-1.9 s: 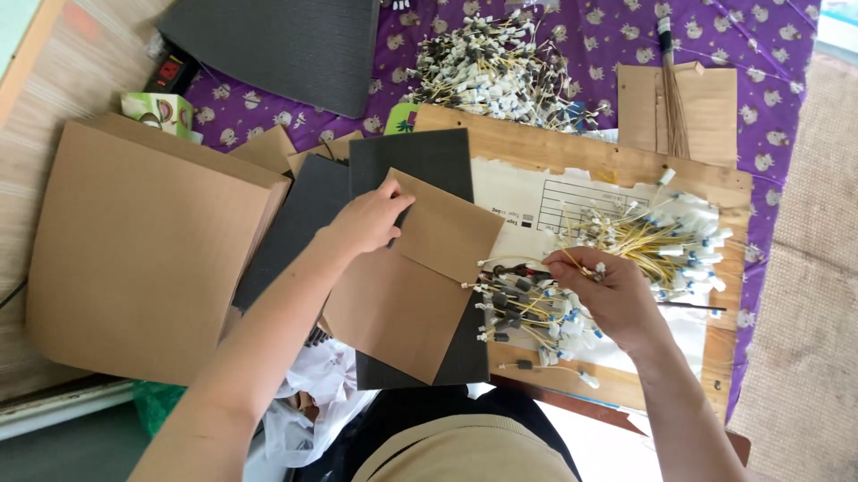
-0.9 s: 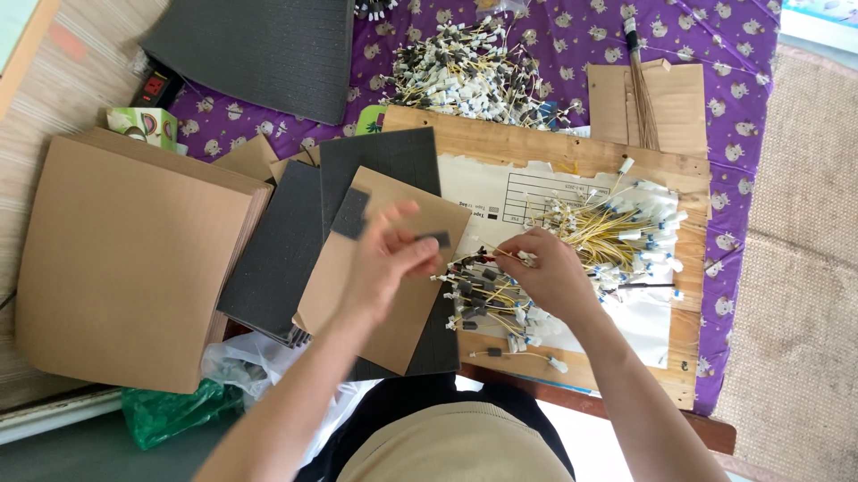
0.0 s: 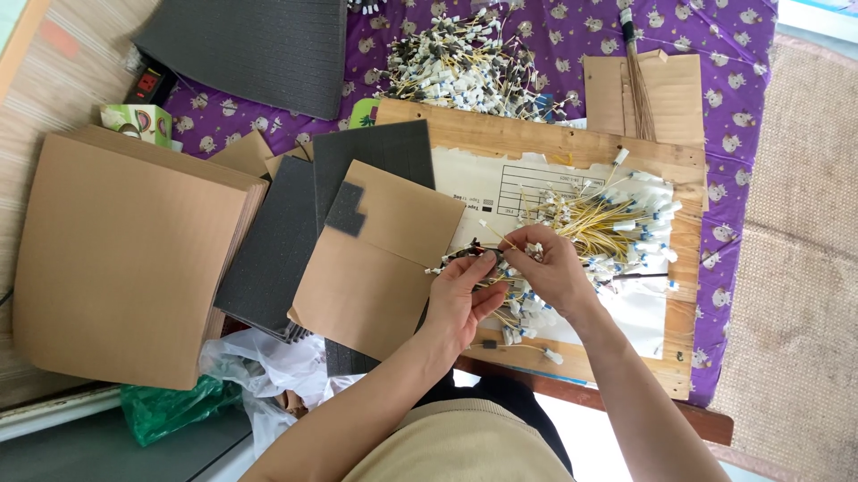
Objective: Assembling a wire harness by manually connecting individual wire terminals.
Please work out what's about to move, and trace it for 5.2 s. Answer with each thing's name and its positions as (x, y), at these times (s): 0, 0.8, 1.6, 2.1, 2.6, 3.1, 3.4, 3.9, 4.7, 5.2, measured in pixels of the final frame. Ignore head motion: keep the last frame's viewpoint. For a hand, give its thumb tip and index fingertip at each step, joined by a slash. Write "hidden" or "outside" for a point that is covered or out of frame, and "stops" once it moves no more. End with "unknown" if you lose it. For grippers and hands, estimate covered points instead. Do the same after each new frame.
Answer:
small gray foam strip: (493, 257) (495, 256) (493, 254) (498, 255) (494, 251) (498, 264) (492, 268) (474, 276) hidden hidden
small gray foam strip: (355, 224) (355, 224) (355, 224) (355, 224) (355, 224) (355, 224) (355, 224) (355, 224) (357, 225) (409, 240)
yellow wire with white connectors: (503, 249) (507, 252) (508, 251) (511, 255) (509, 253) (511, 263) (511, 267) (491, 280) hidden hidden
left hand: (492, 255)/(483, 261) (498, 252)/(485, 264) (473, 255)/(505, 285) (483, 238)/(494, 245) (481, 247)/(486, 234) (501, 287)/(502, 227) (494, 277)/(498, 245) (466, 287)/(478, 270) (357, 241)/(366, 215) (372, 276)/(347, 266)
right hand: (503, 253)/(501, 244) (509, 259)/(506, 246) (512, 245)/(513, 239) (511, 254)/(514, 248) (513, 260)/(517, 256) (514, 261)/(514, 253) (529, 236)/(507, 243) (556, 226)/(540, 210) (506, 257)/(495, 251) (501, 256)/(489, 243)

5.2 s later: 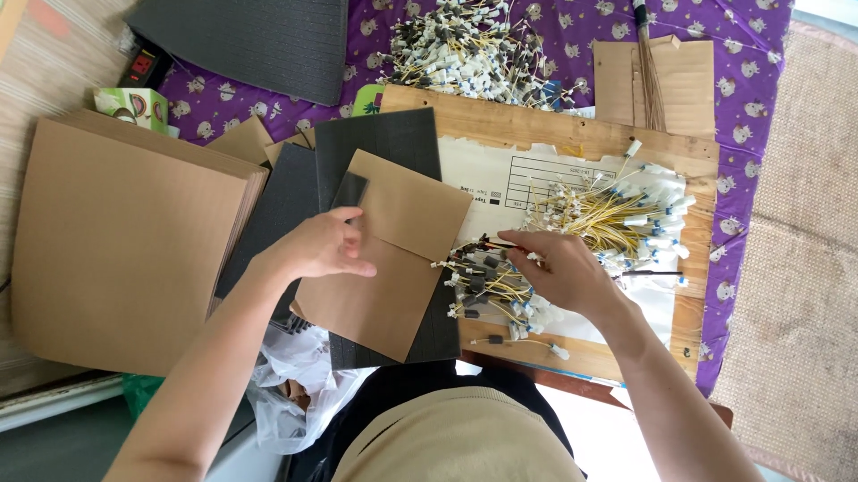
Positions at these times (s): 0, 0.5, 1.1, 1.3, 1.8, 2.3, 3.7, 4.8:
small gray foam strip: (417, 236) (494, 260) (503, 257) (504, 255) (512, 257) (510, 261) (474, 313) hidden
yellow wire with white connectors: (504, 244) (507, 244) (513, 247) (516, 249) (521, 256) (520, 259) (488, 321) (506, 287)
left hand: (379, 272)/(353, 261) (488, 275)/(482, 261) (503, 254)/(494, 258) (505, 246)/(492, 260) (480, 220)/(514, 246) (499, 253)/(495, 225) (465, 329)/(468, 303) (504, 288)/(500, 298)
right hand: (512, 253)/(499, 239) (518, 253)/(501, 236) (522, 257)/(504, 240) (524, 261)/(507, 243) (526, 266)/(525, 262) (525, 266)/(524, 261) (500, 283)/(491, 268) (511, 301)/(502, 301)

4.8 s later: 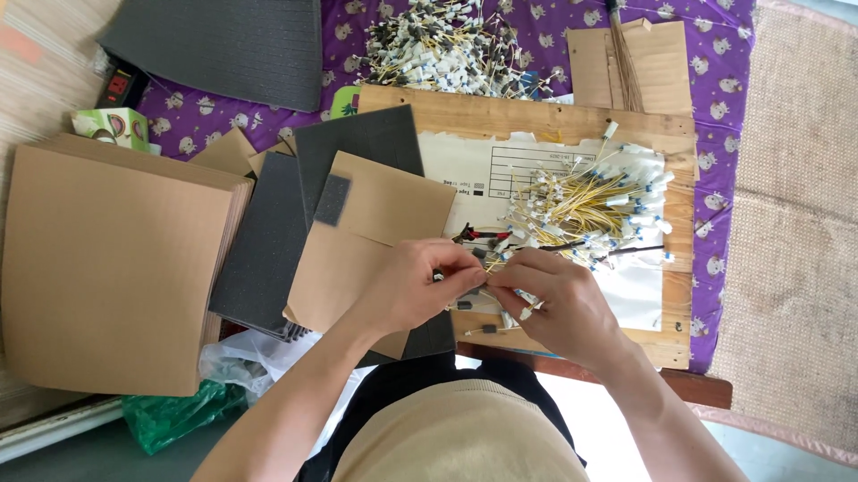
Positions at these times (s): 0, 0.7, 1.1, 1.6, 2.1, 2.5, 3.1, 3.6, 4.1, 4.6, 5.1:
small gray foam strip: hidden hidden hidden (463, 283) (464, 285) (464, 288) (473, 270) (478, 259) hidden hidden hidden
yellow wire with white connectors: (489, 273) (479, 273) (477, 277) (477, 274) (478, 286) (476, 287) (478, 288) (495, 268) hidden hidden hidden
left hand: (486, 273)/(483, 283) (472, 274)/(467, 281) (474, 274)/(466, 289) (469, 265)/(459, 297) (469, 311)/(479, 273) (464, 300)/(476, 285) (475, 297)/(485, 292) (469, 277)/(482, 261) (517, 292)/(518, 289) (458, 228)/(452, 242) (338, 207)/(348, 187)
right hand: (496, 287)/(487, 288) (486, 297)/(471, 308) (487, 300)/(465, 309) (477, 300)/(477, 296) (479, 295)/(479, 300) (480, 288)/(478, 295) (475, 288)/(473, 301) (565, 225)/(517, 221) (519, 247)/(492, 234) (491, 240)/(493, 231) (497, 240)/(495, 232)

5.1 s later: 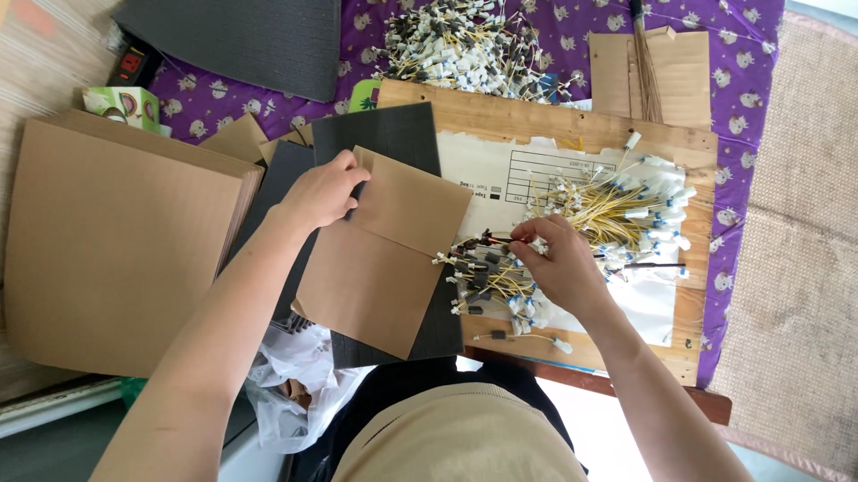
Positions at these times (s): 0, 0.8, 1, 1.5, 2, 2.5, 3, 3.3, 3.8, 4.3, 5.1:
small gray foam strip: (358, 189) (450, 230) (495, 251) (505, 246) (510, 244) (515, 249) (519, 265) (522, 264) (521, 270) hidden hidden
yellow wire with white connectors: (507, 241) (508, 239) (508, 240) (513, 240) (519, 243) (522, 255) (528, 262) (530, 265) (529, 268) (516, 276) hidden
left hand: (353, 203)/(365, 183) (443, 244)/(431, 216) (492, 264)/(486, 256) (501, 252)/(491, 255) (508, 248)/(492, 257) (477, 216)/(512, 237) (519, 268)/(501, 231) (469, 223)/(500, 216) (517, 290)/(507, 220) (509, 275)/(514, 261) (481, 231)/(481, 227)
right hand: (515, 247)/(514, 239) (519, 246)/(516, 238) (519, 246)/(515, 239) (520, 246)/(515, 240) (525, 242)/(520, 239) (532, 262)/(530, 259) (531, 265)/(531, 264) (534, 270)/(534, 270) (525, 270)/(531, 271) (577, 235)/(558, 221) (512, 250)/(512, 240)

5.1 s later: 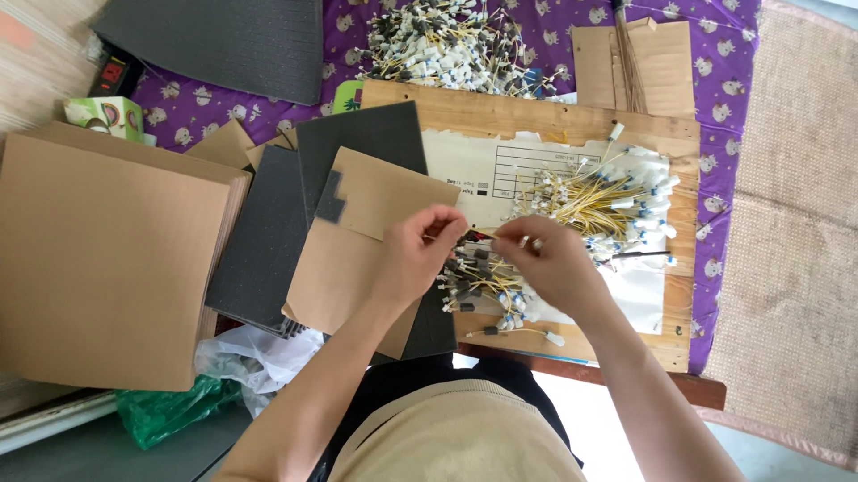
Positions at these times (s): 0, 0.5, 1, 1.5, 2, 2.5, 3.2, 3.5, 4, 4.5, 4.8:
small gray foam strip: (331, 183) (330, 189) (328, 193) (401, 197) (488, 247) (494, 246) (494, 254) (490, 243) (495, 248) hidden hidden
yellow wire with white connectors: (488, 234) (492, 236) (493, 238) (496, 235) (501, 237) (506, 244) (512, 244) (507, 247) (511, 249) (502, 269) (490, 274)
left hand: (466, 228)/(466, 224) (330, 202)/(340, 176) (334, 208)/(317, 193) (401, 208)/(385, 209) (491, 250)/(483, 252) (500, 239)/(485, 253) (499, 266)/(502, 229) (483, 243)/(487, 220) (488, 267)/(483, 204) (493, 272)/(490, 256) (479, 269)/(477, 255)
right hand: (498, 246)/(498, 237) (501, 245)/(504, 235) (500, 244)/(502, 237) (509, 246)/(504, 238) (509, 249)/(503, 242) (512, 252)/(504, 241) (518, 247)/(516, 246) (514, 254)/(512, 251) (516, 257)/(516, 261) (525, 241)/(509, 237) (539, 242)/(533, 218)

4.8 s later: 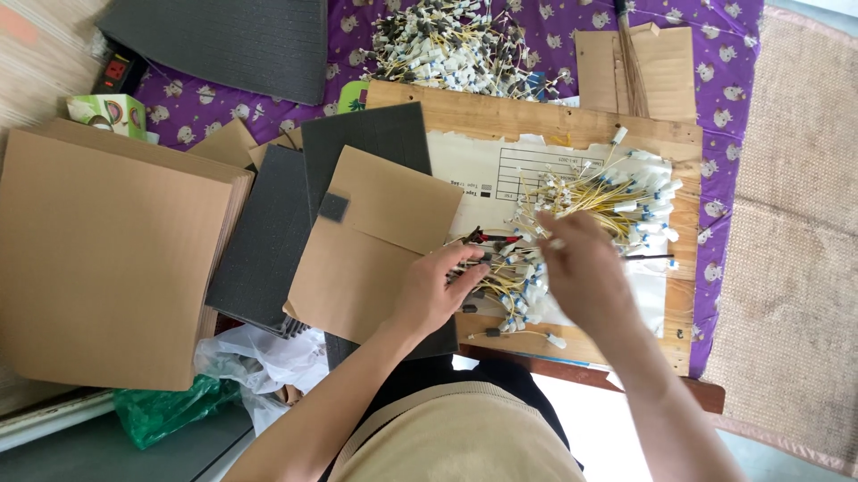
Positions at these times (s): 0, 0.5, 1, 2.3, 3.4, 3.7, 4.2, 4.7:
small gray foam strip: (338, 209) (338, 209) hidden (372, 220) (494, 247) (489, 255) (494, 246) (494, 242)
yellow wire with white connectors: hidden (483, 232) (495, 236) (498, 236) (502, 237) stops
left hand: (485, 269)/(483, 255) (469, 225)/(468, 226) (349, 218)/(358, 201) (363, 237)/(363, 227) (500, 241)/(488, 250) (502, 263)/(488, 269) (500, 250)/(486, 258) (499, 244)/(485, 255)
right hand: (545, 243)/(539, 218) (494, 238)/(488, 228) (506, 234)/(507, 230) (512, 243)/(508, 239) stops

